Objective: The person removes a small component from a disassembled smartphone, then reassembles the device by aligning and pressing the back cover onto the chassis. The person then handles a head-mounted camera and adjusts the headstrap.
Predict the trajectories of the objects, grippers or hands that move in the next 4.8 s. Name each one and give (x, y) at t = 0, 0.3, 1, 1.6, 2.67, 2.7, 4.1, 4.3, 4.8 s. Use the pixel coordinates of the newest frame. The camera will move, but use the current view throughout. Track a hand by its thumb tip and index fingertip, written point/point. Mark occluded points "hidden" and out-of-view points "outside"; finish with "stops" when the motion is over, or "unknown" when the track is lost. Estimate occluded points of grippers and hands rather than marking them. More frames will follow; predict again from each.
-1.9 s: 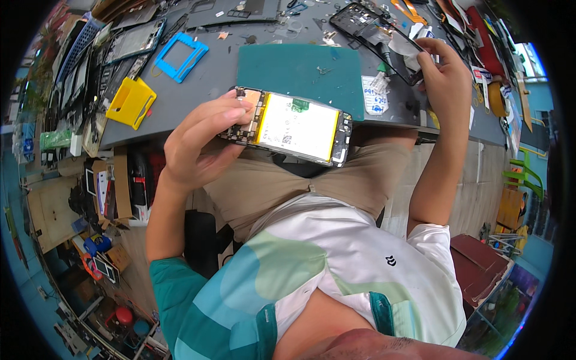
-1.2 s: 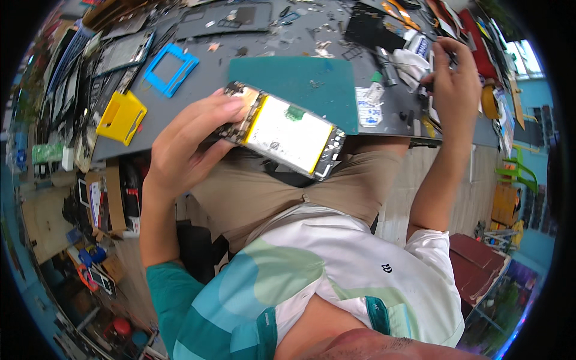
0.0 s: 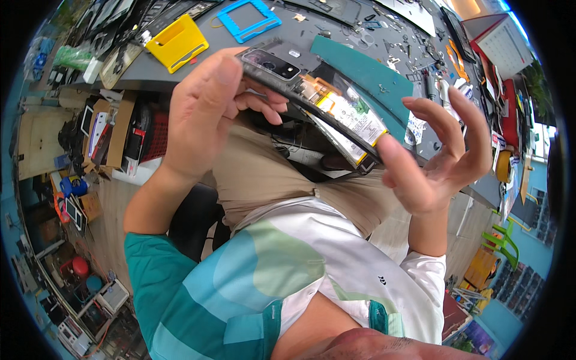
black phone back frame with camera cover: (313, 97) (320, 114) (312, 110) (313, 112) (325, 114) (325, 114) (330, 109) stops
left hand: (224, 66)/(267, 58) (242, 100)/(266, 98) (268, 145)/(249, 89) (301, 176)/(298, 122) (289, 133)/(293, 107) (289, 132)/(294, 105) (286, 112)/(291, 85) (286, 113)/(292, 85) (283, 112)/(294, 89)
right hand: (381, 144)/(407, 117) (350, 168)/(353, 155) (338, 191)/(339, 143) (338, 185)/(338, 141) (343, 180)/(347, 134) (344, 179)/(347, 134) (352, 169)/(381, 117) (353, 172)/(382, 120) (337, 184)/(373, 126)

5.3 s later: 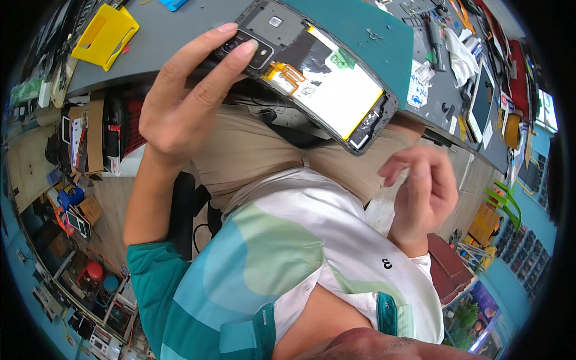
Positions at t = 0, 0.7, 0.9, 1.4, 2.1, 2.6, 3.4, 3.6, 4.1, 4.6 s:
smartphone chassis with screen and exposed battery: (315, 77) (315, 76) (316, 78) (313, 79) (318, 77) (328, 71) (355, 16) (347, 12) (341, 25) (324, 14)
black phone back frame with camera cover: (304, 70) (307, 70) (307, 71) (305, 73) (310, 71) (319, 63) (347, 10) (343, 6) (342, 15) (324, 2)
left hand: (230, 66)/(248, 43) (224, 63)/(246, 40) (227, 62)/(246, 37) (232, 66)/(248, 39) (239, 67)/(251, 39) (247, 66)/(258, 31) outside outside outside outside
right hand: (412, 171)/(402, 144) (367, 138)/(349, 137) (368, 135)/(348, 138) (391, 109)/(348, 115) (382, 110)/(348, 103) (387, 116)/(358, 97) (401, 71)/(395, 62) (400, 67)/(405, 51) (393, 76)/(407, 43) (362, 31)/(370, 18)

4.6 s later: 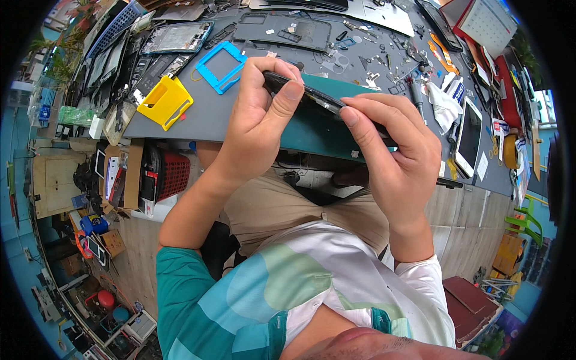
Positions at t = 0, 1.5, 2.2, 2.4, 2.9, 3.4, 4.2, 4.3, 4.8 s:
smartphone chassis with screen and exposed battery: (324, 108) (337, 114) (363, 74) (351, 82) (354, 111) (340, 118) stops
black phone back frame with camera cover: (324, 99) (338, 105) (352, 69) (343, 77) (355, 104) (341, 110) stops
left hand: (294, 86)/(293, 76) (301, 94)/(289, 76) (331, 70)/outside (323, 107)/(324, 41) (314, 105)/(300, 73) (316, 115)/(308, 89) (319, 117)/(318, 99) (321, 118)/(320, 97) (324, 117)/(325, 92)
right hand: (349, 118)/(354, 107) (379, 136)/(377, 121) (417, 86)/(401, 81) (403, 91)/(383, 86) (422, 114)/(411, 96) (361, 132)/(364, 109) (364, 123)/(365, 111) (365, 119)/(366, 109) (365, 113)/(368, 104)

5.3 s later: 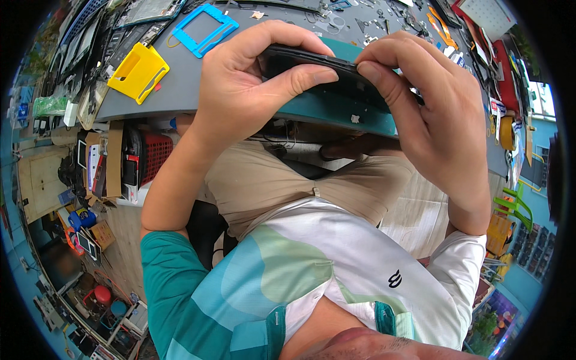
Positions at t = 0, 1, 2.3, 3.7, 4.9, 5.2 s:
smartphone chassis with screen and exposed battery: (344, 79) (342, 82) (344, 80) (343, 82) (330, 75) (333, 76)
black phone back frame with camera cover: (344, 67) (343, 73) (344, 63) (343, 77) (328, 71) (330, 71)
left hand: (319, 76)/(322, 51) (314, 79)/(321, 57) (322, 78)/(323, 52) (314, 81)/(322, 64) (316, 81)/(317, 60) (316, 83)/(317, 60)
right hand: (371, 71)/(371, 58) (369, 93)/(367, 73) (371, 69)/(374, 61) (369, 102)/(362, 71) (365, 101)/(341, 68) (368, 109)/(344, 68)

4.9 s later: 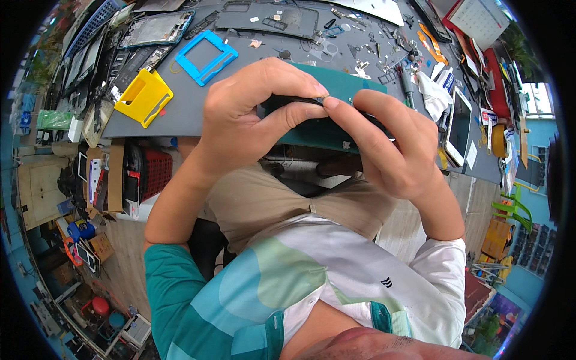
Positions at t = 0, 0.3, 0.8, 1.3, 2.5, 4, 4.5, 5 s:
smartphone chassis with screen and exposed battery: (322, 105) (325, 106) (321, 107) (327, 110) (337, 111) (336, 110) (335, 113) (323, 77)
black phone back frame with camera cover: (320, 102) (322, 101) (320, 99) (327, 105) (338, 105) (338, 105) (335, 108) (324, 74)
left hand: (310, 111)/(310, 92) (309, 112)/(310, 92) (294, 106)/(301, 82) (299, 111)/(303, 88) (310, 102)/(316, 89) (301, 101)/(311, 89) (299, 108)/(306, 87) (340, 95)/(228, 3)
right hand: (354, 128)/(331, 100) (358, 135)/(334, 100) (359, 132)/(336, 97) (353, 125)/(346, 99) (357, 122)/(373, 102) (352, 122)/(371, 104) (353, 129)/(376, 103) (344, 119)/(382, 105)

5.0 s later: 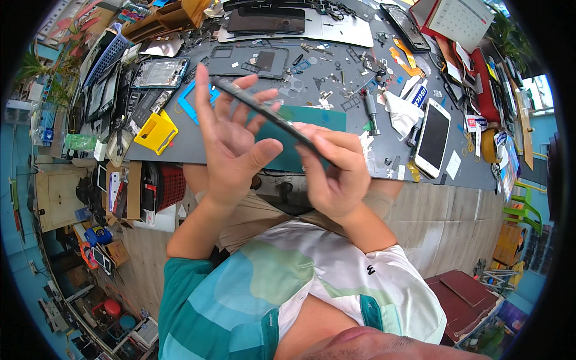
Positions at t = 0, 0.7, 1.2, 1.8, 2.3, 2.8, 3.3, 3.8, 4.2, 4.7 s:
smartphone chassis with screen and exposed battery: (274, 121) (279, 105) (287, 103) (289, 104) (287, 105) (281, 100) (278, 95) stops
black phone back frame with camera cover: (275, 118) (285, 102) (303, 95) (306, 95) (303, 97) (292, 96) (288, 88) stops
left hand: (277, 137)/(203, 67) (305, 122)/(231, 47) (327, 142)/(246, 45) (327, 145)/(252, 40) (324, 146)/(255, 41) (314, 121)/(244, 42) (293, 98)/(244, 47) (298, 99)/(247, 43) (299, 112)/(249, 44) (304, 113)/(246, 42)
right hand: (297, 149)/(317, 138) (323, 145)/(313, 121) (313, 117)/(305, 101) (314, 119)/(309, 110) (314, 124)/(306, 113) (326, 131)/(319, 107) (328, 154)/(315, 126) (321, 146)/(313, 121) (309, 128)/(305, 111) (304, 118)/(309, 108)

